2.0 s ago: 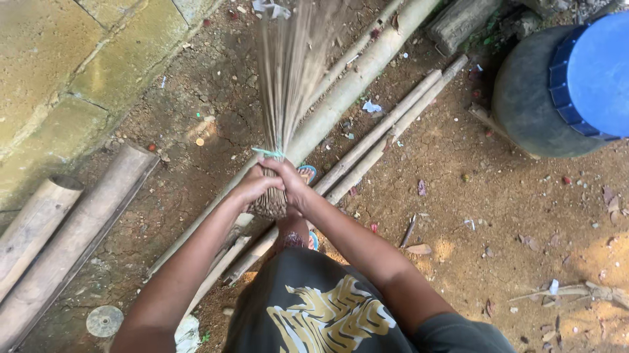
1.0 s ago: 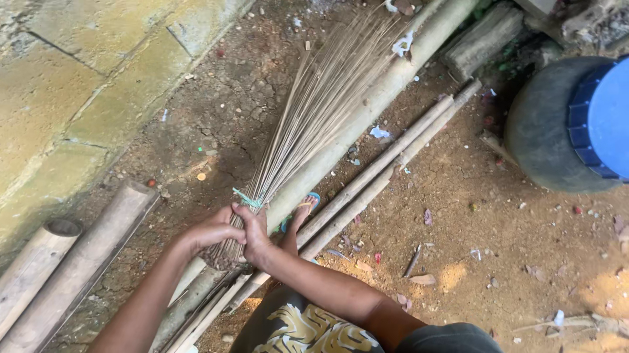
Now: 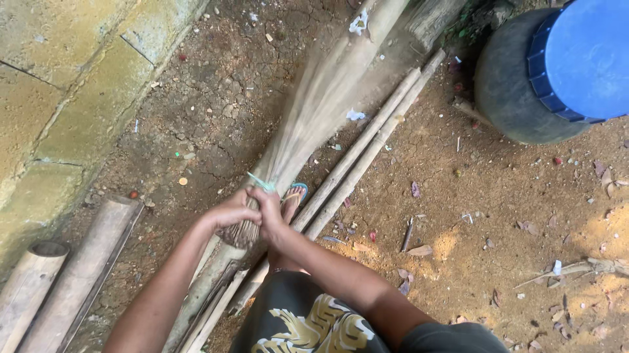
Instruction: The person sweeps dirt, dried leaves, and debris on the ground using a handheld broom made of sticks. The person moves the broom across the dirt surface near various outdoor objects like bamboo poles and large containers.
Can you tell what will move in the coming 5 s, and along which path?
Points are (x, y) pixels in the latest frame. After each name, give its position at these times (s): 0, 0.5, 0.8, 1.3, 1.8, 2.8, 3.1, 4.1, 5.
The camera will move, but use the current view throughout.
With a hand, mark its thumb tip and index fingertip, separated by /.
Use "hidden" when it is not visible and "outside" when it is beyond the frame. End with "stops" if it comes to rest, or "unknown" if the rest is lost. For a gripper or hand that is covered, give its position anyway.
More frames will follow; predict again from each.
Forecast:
stick broom: (300, 132) (310, 93) (303, 53) outside outside outside outside outside (336, 66)
left hand: (259, 215)/(263, 194) (247, 162)/(255, 149) (286, 116)/(286, 111) (250, 69)/(244, 63) (227, 43)/(237, 28) outside outside (268, 27)/(278, 10) (295, 117)/(300, 110)
right hand: (252, 189)/(255, 185) (245, 131)/(239, 135) (277, 84)/(264, 91) (237, 41)/(232, 51) (240, 15)/(233, 20) (317, 32)/(310, 36) (334, 11)/(330, 12) (318, 70)/(316, 71) (311, 117)/(306, 118)

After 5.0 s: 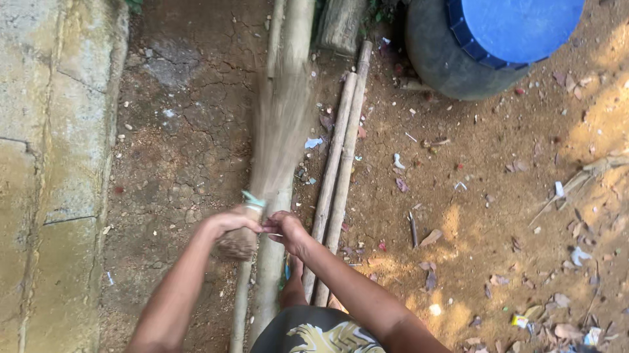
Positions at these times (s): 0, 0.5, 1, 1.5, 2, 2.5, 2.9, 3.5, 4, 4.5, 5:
stick broom: (272, 157) (359, 192) (450, 239) (431, 248) (414, 294) (419, 327) (440, 264) (399, 218) (361, 213) (360, 203) (375, 212)
weathered grey bamboo pole: (329, 176) (329, 176) (329, 176) (329, 176) (329, 176) (329, 176) (329, 176) (329, 176) (317, 228) (318, 228) (324, 267)
left hand: (257, 235)/(259, 212) (333, 266)/(335, 249) (423, 297)/(419, 287) (420, 307)/(415, 301) (424, 349)/(424, 345) outside (383, 348)/(371, 339) (340, 282)/(330, 280) (321, 243)/(308, 236) (324, 248)/(308, 236) (330, 292)/(315, 283)
right hand: (273, 215)/(269, 218) (323, 237)/(317, 238) (409, 275)/(404, 273) (409, 283)/(400, 286) (405, 327)/(398, 328) outside (405, 329)/(407, 322) (362, 288)/(374, 274) (335, 275)/(340, 267) (337, 265)/(341, 259) (349, 281)/(351, 277)

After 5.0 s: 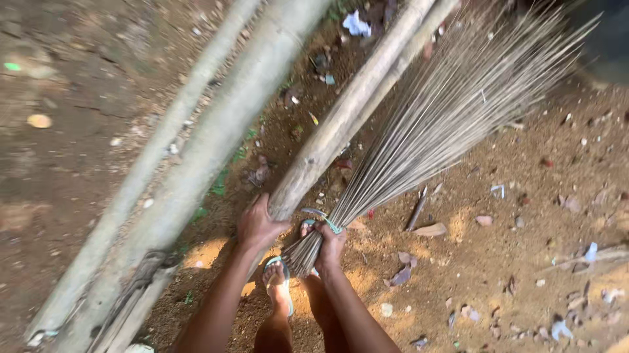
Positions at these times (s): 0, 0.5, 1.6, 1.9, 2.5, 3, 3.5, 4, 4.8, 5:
stick broom: (413, 147) (369, 120) (408, 163) (402, 166) (396, 163) (390, 211) (361, 172) (176, 147) (245, 245) (289, 260)
weathered grey bamboo pole: (295, 186) (107, 169) (55, 212) stops
tan bamboo pole: (388, 83) (388, 83) (329, 151) (333, 152) (318, 161) (233, 238) (178, 314) outside (14, 151) outside
left hand: (286, 225)/(271, 203) (119, 190)/(73, 166) (312, 190)/(303, 164) (314, 188)/(304, 167) (313, 191)/(300, 159) (213, 309)/(192, 245) outside/(109, 341) outside outside (43, 294)/(25, 271)
right hand: (320, 225)/(325, 221) (294, 251)/(306, 238) (322, 242)/(334, 241) (323, 228)/(327, 228) (324, 234)/(332, 229) (318, 285)/(321, 280) (270, 269)/(271, 256) (108, 268)/(117, 257) (178, 345)/(183, 335) (216, 342)/(220, 333)

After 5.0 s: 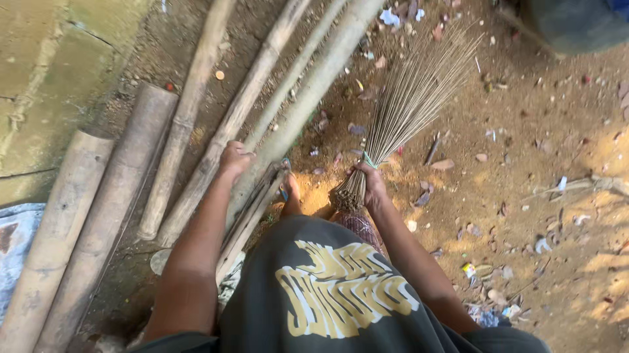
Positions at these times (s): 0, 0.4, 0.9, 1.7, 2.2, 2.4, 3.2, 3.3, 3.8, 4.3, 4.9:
stick broom: (395, 118) (368, 160) (394, 194) (354, 227) (332, 266) (357, 260) (344, 266) (360, 272) (353, 228) (410, 213) (409, 175)
left hand: (257, 157)/(243, 148) (355, 210)/(344, 204) (362, 258)/(356, 241) (355, 275)/(351, 267) (338, 304)/(336, 305) (332, 316)/(325, 306) (349, 318)/(348, 309) (354, 318)/(352, 304) (355, 276)/(349, 272) (383, 261)/(376, 246) (390, 222)/(380, 207)
right hand: (357, 165)/(355, 165) (345, 196)/(339, 199) (349, 234)/(346, 233) (340, 253)/(333, 251) (326, 282)/(321, 281) (327, 290)/(323, 287) (340, 290)/(333, 289) (349, 288)/(342, 285) (347, 254)/(340, 256) (380, 239)/(373, 238) (389, 203)/(378, 204)

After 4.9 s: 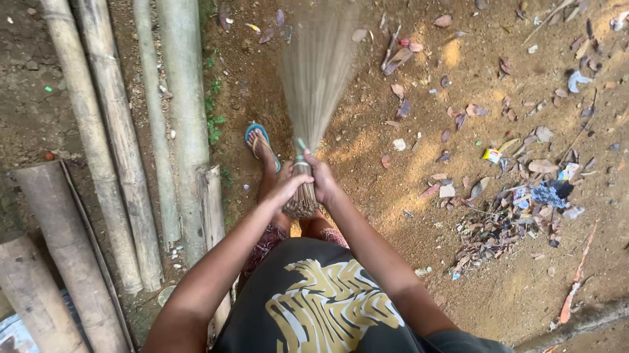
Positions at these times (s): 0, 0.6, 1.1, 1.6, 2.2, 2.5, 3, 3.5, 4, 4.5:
stick broom: (311, 108) (266, 73) (253, 41) (270, 7) outside outside outside outside outside outside
left hand: (311, 175)/(301, 160) (263, 144)/(255, 134) (239, 120)/(232, 107) (243, 86)/(238, 70) outside outside outside outside outside outside
right hand: (308, 151)/(297, 159) (264, 120)/(251, 130) (247, 99)/(238, 107) (259, 64)/(255, 67) outside outside outside outside outside outside

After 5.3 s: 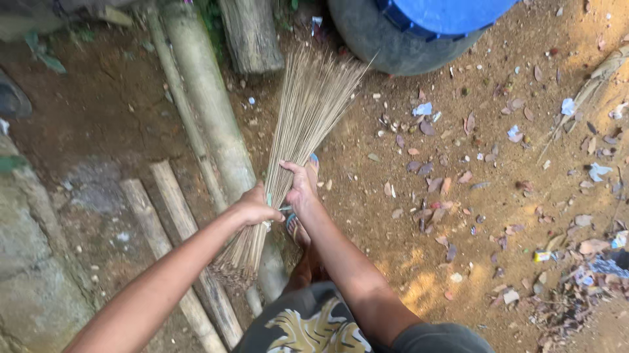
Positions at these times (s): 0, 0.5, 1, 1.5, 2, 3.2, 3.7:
stick broom: (287, 157) (270, 117) (257, 79) (249, 46) (277, 53) (235, 53) (280, 90)
left hand: (279, 219)/(264, 183) (252, 149)/(246, 114) (222, 89)/(236, 63) (225, 49)/(230, 33) (261, 60)/(267, 40) (208, 49)/(227, 36) (244, 106)/(254, 82)
right hand: (282, 161)/(283, 155) (261, 114)/(259, 118) (253, 74)/(248, 78) (247, 35)/(245, 42) (283, 42)/(279, 46) (249, 37)/(241, 44) (279, 85)/(271, 89)

